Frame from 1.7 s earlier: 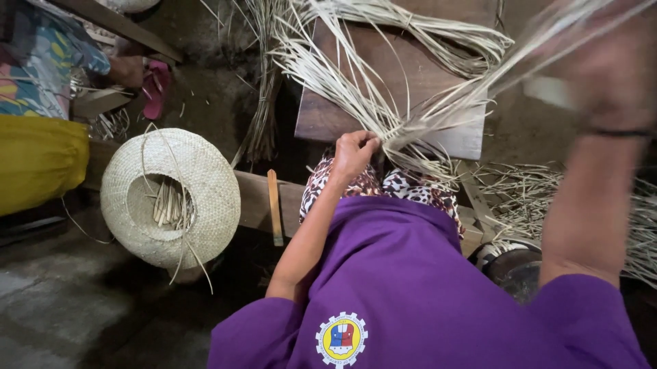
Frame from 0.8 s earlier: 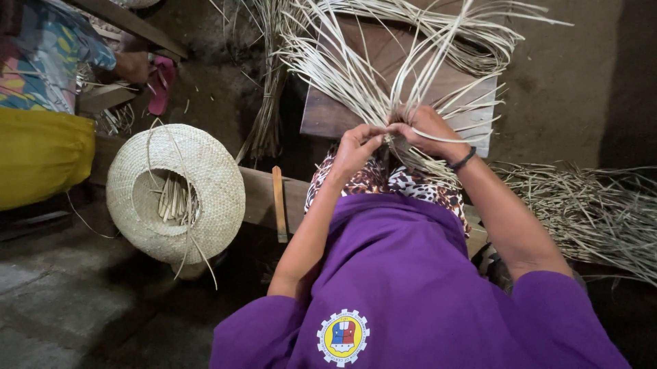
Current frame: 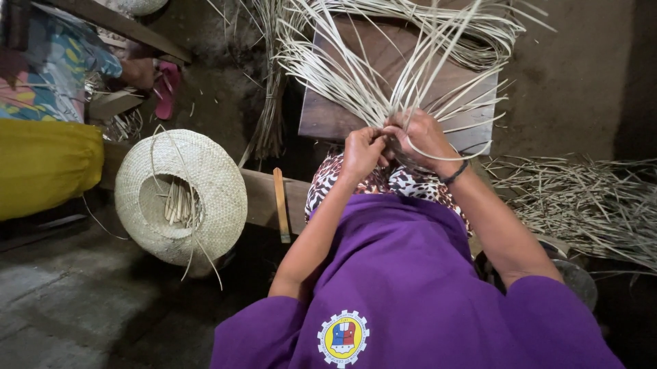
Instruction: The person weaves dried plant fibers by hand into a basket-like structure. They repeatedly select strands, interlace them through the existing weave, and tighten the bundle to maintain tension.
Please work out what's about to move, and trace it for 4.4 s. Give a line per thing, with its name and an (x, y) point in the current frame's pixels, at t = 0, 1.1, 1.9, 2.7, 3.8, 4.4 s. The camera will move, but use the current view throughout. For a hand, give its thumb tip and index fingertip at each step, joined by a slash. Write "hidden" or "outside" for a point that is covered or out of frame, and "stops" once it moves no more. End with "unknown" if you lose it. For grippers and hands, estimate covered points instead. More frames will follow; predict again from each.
partly woven fiber piece with long loose strands: (392, 123) (396, 124) (400, 127) (402, 127) (403, 130) (409, 131)
left hand: (386, 140)/(391, 135) (389, 140)/(390, 139) (393, 142)/(393, 145) (394, 133)/(397, 136) (392, 140)/(393, 139) (403, 142)/(402, 141)
right hand: (383, 130)/(390, 128) (394, 131)/(399, 132) (405, 133)/(406, 133) (415, 144)/(406, 142) (418, 135)/(410, 140) (411, 129)/(412, 132)

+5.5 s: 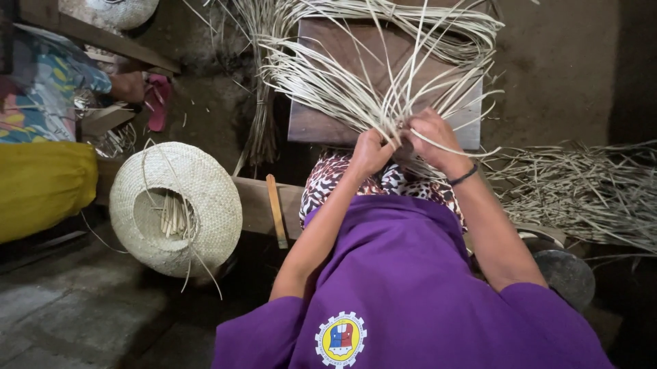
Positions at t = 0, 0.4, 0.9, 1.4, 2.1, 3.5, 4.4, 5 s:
partly woven fiber piece with long loose strands: (397, 128) (398, 125) (394, 126) (393, 128) (396, 130) (403, 136) (402, 145) (405, 144)
left hand: (401, 137)/(399, 137) (392, 140)/(393, 138) (390, 137)/(390, 141) (386, 136)/(385, 143) (389, 137)/(389, 140) (398, 137)/(396, 136) (399, 133)/(406, 120) (406, 134)/(402, 123)
right hand: (399, 128)/(408, 132) (403, 128)/(404, 127) (402, 127)/(397, 128) (403, 134)/(399, 133) (408, 127)/(403, 127) (404, 154)/(415, 146) (588, 161)/(610, 167) (411, 170)/(416, 162)

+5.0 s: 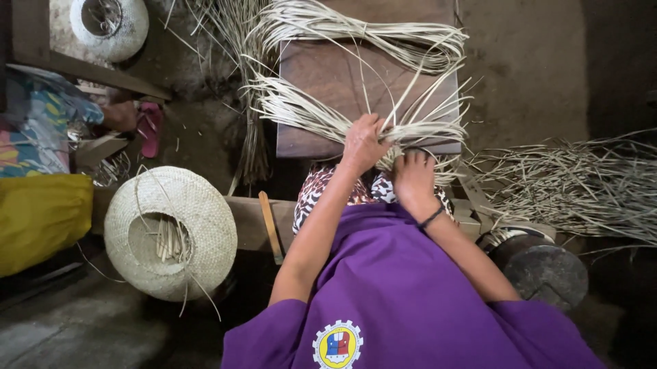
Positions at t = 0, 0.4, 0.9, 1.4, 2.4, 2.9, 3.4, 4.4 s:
partly woven fiber piece with long loose strands: (390, 146) (384, 148) (376, 151) (380, 151) (375, 163) (364, 165) stops
tied bundle of pale fiber strips: (364, 30) (364, 30) (364, 30) (364, 30) (364, 30) (364, 30) (364, 30) (368, 61)
left hand: (389, 135)/(385, 125) (222, 18)/(230, 23) (339, 124)/(349, 137) (251, 70)/(251, 60) (354, 158)/(351, 160) (344, 165)/(342, 166) (332, 143)/(329, 152) (359, 75)/(367, 63)
right hand: (398, 170)/(402, 162) (395, 174)/(402, 169) (393, 175)/(393, 171) (402, 177)/(396, 172) (436, 234)/(441, 227) (453, 99)/(454, 94) (423, 80)/(428, 82) (418, 106)/(433, 100)

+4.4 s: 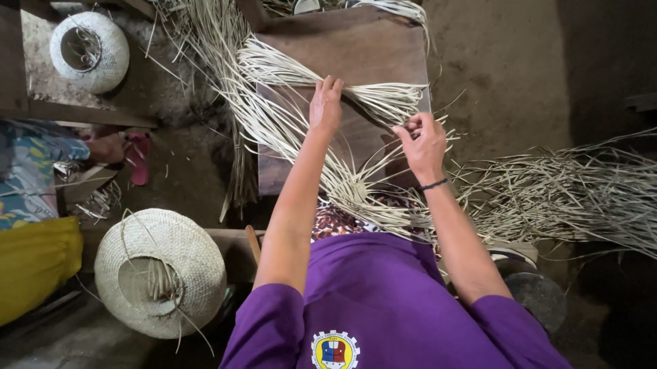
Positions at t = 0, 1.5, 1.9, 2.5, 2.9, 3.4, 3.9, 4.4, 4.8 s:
tied bundle of pale fiber strips: (337, 88) (358, 69) (383, 57) (360, 95) stops
single long fiber strip: (402, 125) hidden hidden (430, 160) (431, 164) (353, 191) (263, 223) (266, 225) (262, 233)
left hand: (333, 97)/(341, 85) (362, 88)/(371, 63) (377, 83)/(405, 52) (422, 166)/(424, 167) (398, 172)/(398, 169) (289, 205)/(300, 201) (236, 201)/(234, 204) (329, 195)/(326, 192) (323, 195)/(325, 192)

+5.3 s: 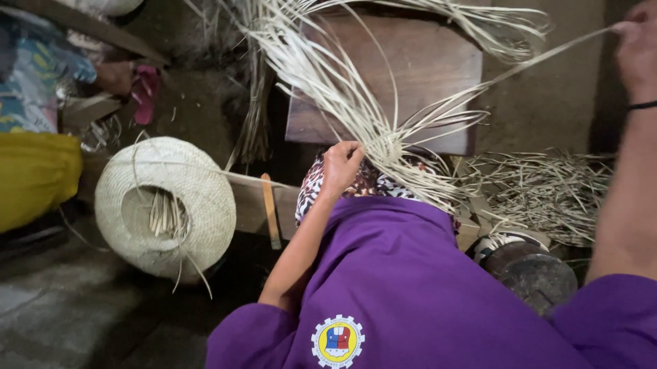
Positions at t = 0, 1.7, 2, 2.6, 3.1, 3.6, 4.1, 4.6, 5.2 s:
partly woven fiber piece with long loose strands: (384, 148) (381, 155) (392, 142) (381, 134) (384, 134) (384, 137) (388, 142) (384, 142) (391, 146)
single long fiber strip: (411, 131) (269, 190) (271, 186) (274, 177) (271, 155) (271, 128) (274, 133) (269, 135) (277, 135)
left hand: (361, 148)/(363, 149) (363, 155)/(365, 158) (373, 150)/(374, 152) (374, 152)/(375, 145) (376, 153)/(378, 148) (381, 152)/(382, 147) (385, 153)/(387, 149) (379, 157)/(381, 155) (383, 152)/(384, 156)
right hand: (603, 25)/(619, 26) (490, 86)/(486, 85) (431, 123)/(418, 107) (372, 144)/(376, 143) (377, 143)/(392, 142) (374, 143)/(397, 144) (386, 152)/(381, 147) (377, 143)/(376, 138) (395, 157)/(386, 150)

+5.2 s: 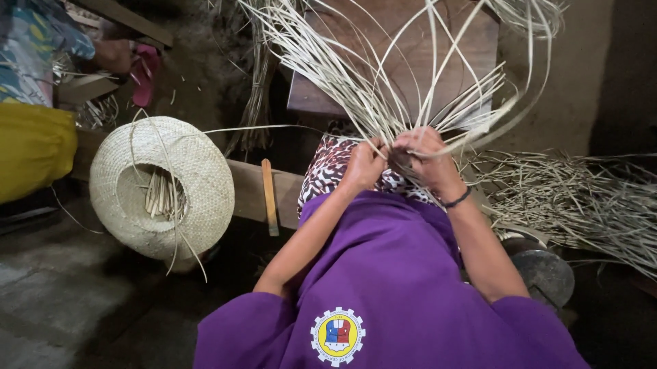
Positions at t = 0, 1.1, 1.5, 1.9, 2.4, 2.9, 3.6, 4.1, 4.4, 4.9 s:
partly woven fiber piece with long loose strands: (395, 144) (392, 141) (395, 143) (399, 149) (399, 151) (401, 149) (405, 152) (416, 169) stops
single long fiber strip: (282, 126) (276, 137) (276, 132) (281, 136) (284, 135) (281, 135) (294, 148) hidden hidden hidden
left hand: (387, 148)/(388, 152) (392, 149)/(392, 151) (394, 159)/(389, 160) (399, 157)/(395, 161) (400, 154)/(399, 162) (400, 161)/(394, 162) (402, 165)/(392, 166) (396, 167)/(414, 157) (410, 167)/(412, 154) (415, 172)/(412, 162)
right hand: (399, 154)/(391, 146) (397, 150)/(392, 146) (396, 144)/(401, 148) (410, 148)/(402, 147) (416, 158)/(406, 156) (405, 148)/(407, 146) (406, 170)/(413, 156) (559, 211)/(540, 213) unknown

